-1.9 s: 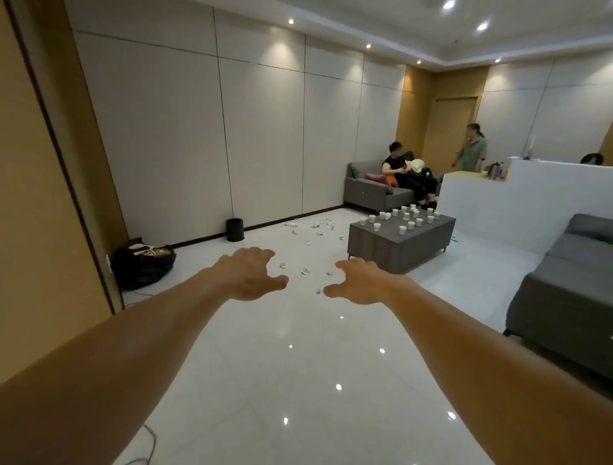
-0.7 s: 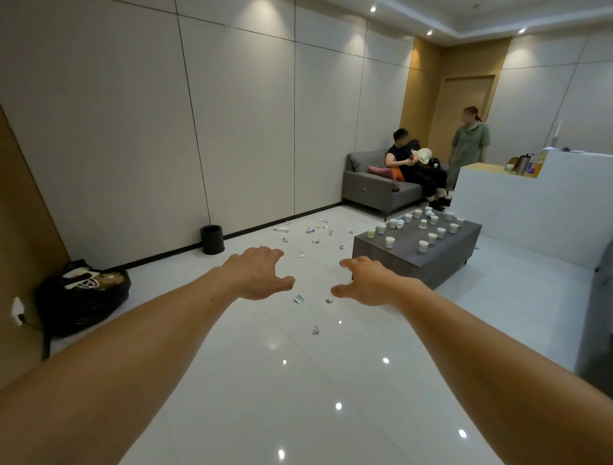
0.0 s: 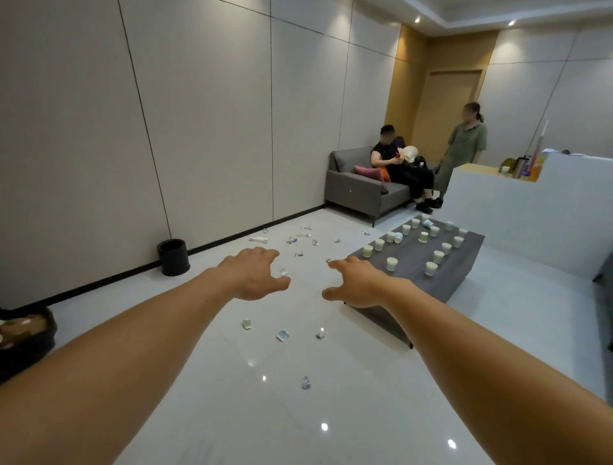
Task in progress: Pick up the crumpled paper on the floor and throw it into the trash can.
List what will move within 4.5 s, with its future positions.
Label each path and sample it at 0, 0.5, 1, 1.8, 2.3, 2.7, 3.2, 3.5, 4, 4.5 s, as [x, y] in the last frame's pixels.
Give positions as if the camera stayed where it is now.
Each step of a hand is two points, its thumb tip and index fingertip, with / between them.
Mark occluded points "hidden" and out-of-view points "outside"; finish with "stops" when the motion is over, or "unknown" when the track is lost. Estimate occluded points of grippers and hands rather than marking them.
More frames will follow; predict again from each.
crumpled purple paper: [306, 383] [306, 383] [306, 383] [306, 383] [304, 363] [302, 347] [293, 321] [292, 334] [290, 320] [248, 254]
small crumpled blue-white paper cup: [320, 334] [320, 334] [320, 334] [320, 334] [320, 334] [320, 334] [320, 334] [320, 334] [304, 319] [267, 251]
left hand: [289, 278]/[276, 249] [311, 218]/[301, 204] [302, 211]/[296, 202] [295, 308]/[290, 306] [295, 365]/[290, 363] [300, 338]/[296, 342] [295, 315]/[293, 316] [293, 329]/[292, 330] [291, 316]/[291, 317] [249, 250]/[247, 251]
right hand: [322, 292]/[330, 260] [328, 227]/[332, 212] [314, 220]/[318, 210] [305, 316]/[306, 313] [306, 384]/[304, 380] [296, 343]/[299, 336] [304, 320]/[306, 312] [317, 334]/[318, 326] [304, 320]/[303, 317] [265, 252]/[262, 248]

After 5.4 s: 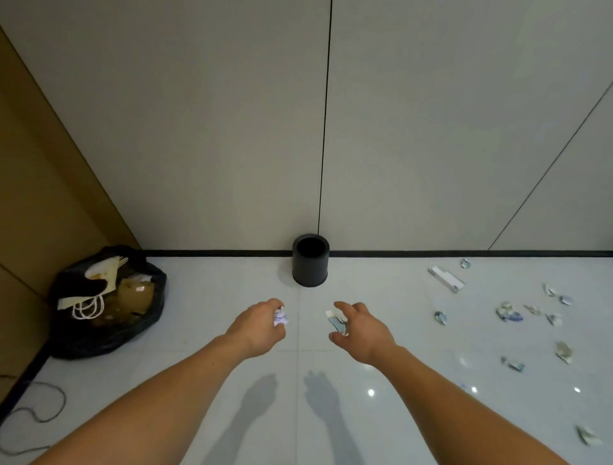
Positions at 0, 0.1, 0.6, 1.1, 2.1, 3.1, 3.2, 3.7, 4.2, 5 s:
crumpled purple paper: [280, 316] [273, 287] [267, 196] [304, 184] hidden hidden hidden hidden hidden hidden
small crumpled blue-white paper cup: [336, 321] [326, 299] [307, 227] [319, 209] hidden hidden hidden hidden hidden hidden
left hand: [282, 320]/[281, 306] [278, 294]/[276, 282] [271, 212]/[271, 211] [301, 198]/[299, 198] [314, 228]/[315, 223] [366, 261]/[387, 260] [364, 285]/[388, 285] [377, 380]/[409, 386] [422, 448]/[444, 453] outside
right hand: [330, 330]/[336, 299] [321, 308]/[327, 280] [301, 231]/[309, 216] [317, 211]/[322, 205] [317, 236]/[327, 231] [355, 282]/[381, 296] [348, 310]/[377, 329] [345, 416]/[378, 458] [384, 464]/outside outside

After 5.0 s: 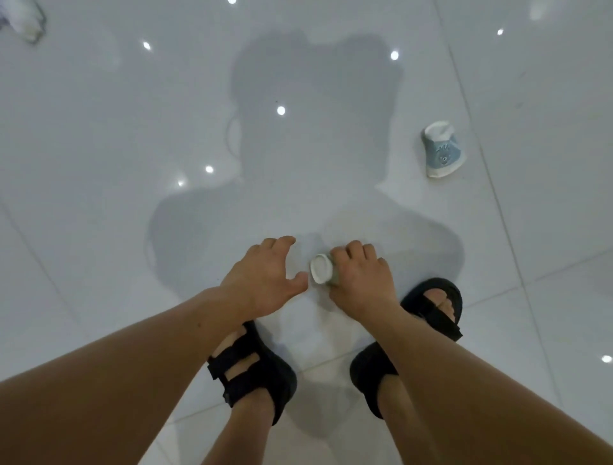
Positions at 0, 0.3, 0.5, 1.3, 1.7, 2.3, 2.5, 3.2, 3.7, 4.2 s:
flattened green paper cup: [324, 269] [356, 217] [395, 160] [291, 147] hidden hidden hidden hidden hidden hidden
flattened blue paper cup: [443, 150] [443, 150] [443, 150] [399, 135] hidden hidden hidden hidden hidden outside
left hand: [310, 271]/[292, 231] [376, 231]/[348, 179] [408, 182]/[380, 130] [305, 166]/[275, 113] unknown
right hand: [334, 280]/[336, 255] [343, 262]/[359, 209] [407, 208]/[427, 139] [406, 149]/[398, 111] unknown

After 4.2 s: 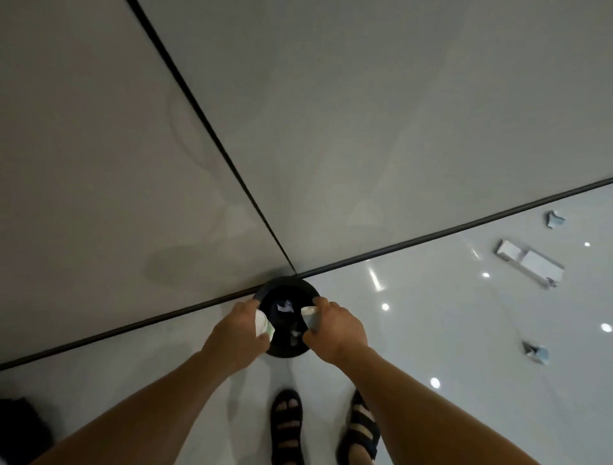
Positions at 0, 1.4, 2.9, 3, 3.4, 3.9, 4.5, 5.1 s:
crumpled white and purple paper: outside outside outside outside outside outside outside [574, 368]

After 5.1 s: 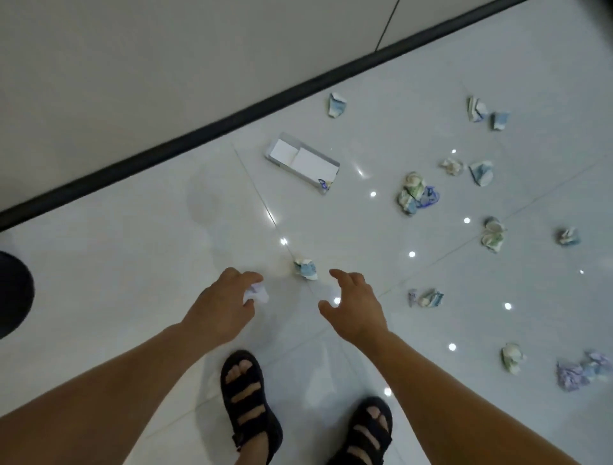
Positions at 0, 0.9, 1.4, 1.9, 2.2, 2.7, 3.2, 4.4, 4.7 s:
crumpled white and purple paper: [256, 292] [213, 286] hidden hidden hidden hidden hidden hidden hidden
crumpled blue paper cup: [306, 268] [279, 274] hidden hidden hidden hidden hidden hidden hidden
left hand: [252, 302]/[261, 277] [218, 291]/[216, 276] unknown
right hand: [320, 299]/[332, 268] [277, 281]/[273, 260] unknown

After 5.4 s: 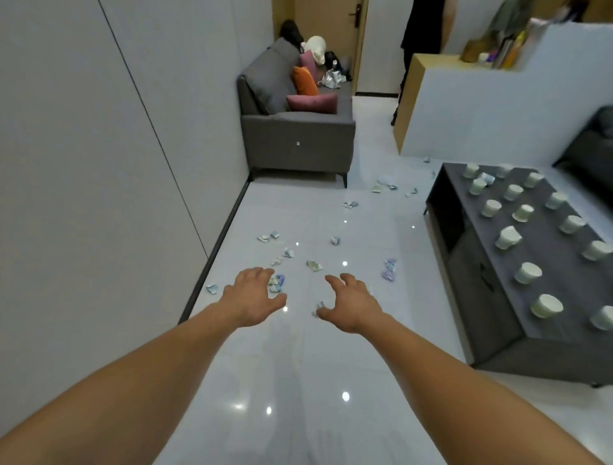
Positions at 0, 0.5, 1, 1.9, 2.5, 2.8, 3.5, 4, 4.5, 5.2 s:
crumpled green-white paper cup: [367, 293] [367, 293] [367, 293] [367, 293] [367, 293] [365, 293] [332, 294] [314, 322] [319, 326] [294, 317]
crushed blue-white cup with purple scrap: [319, 308] [319, 308] [319, 308] [319, 308] [319, 308] [319, 308] [319, 308] [315, 313] [312, 319] [296, 307]
left hand: [285, 293]/[271, 266] [333, 230]/[322, 214] [372, 203]/[358, 193] [354, 215]/[340, 214] [357, 284]/[346, 285] [359, 294]/[349, 296] [335, 295]/[329, 294] [317, 322]/[309, 323] [321, 325]/[313, 327] [297, 316]/[289, 319]
right hand: [316, 308]/[329, 273] [362, 247]/[371, 226] [398, 216]/[401, 199] [371, 221]/[366, 213] [370, 289]/[363, 280] [369, 295]/[362, 288] [332, 290]/[326, 288] [322, 307]/[309, 309] [318, 318]/[309, 321] [300, 304]/[294, 306]

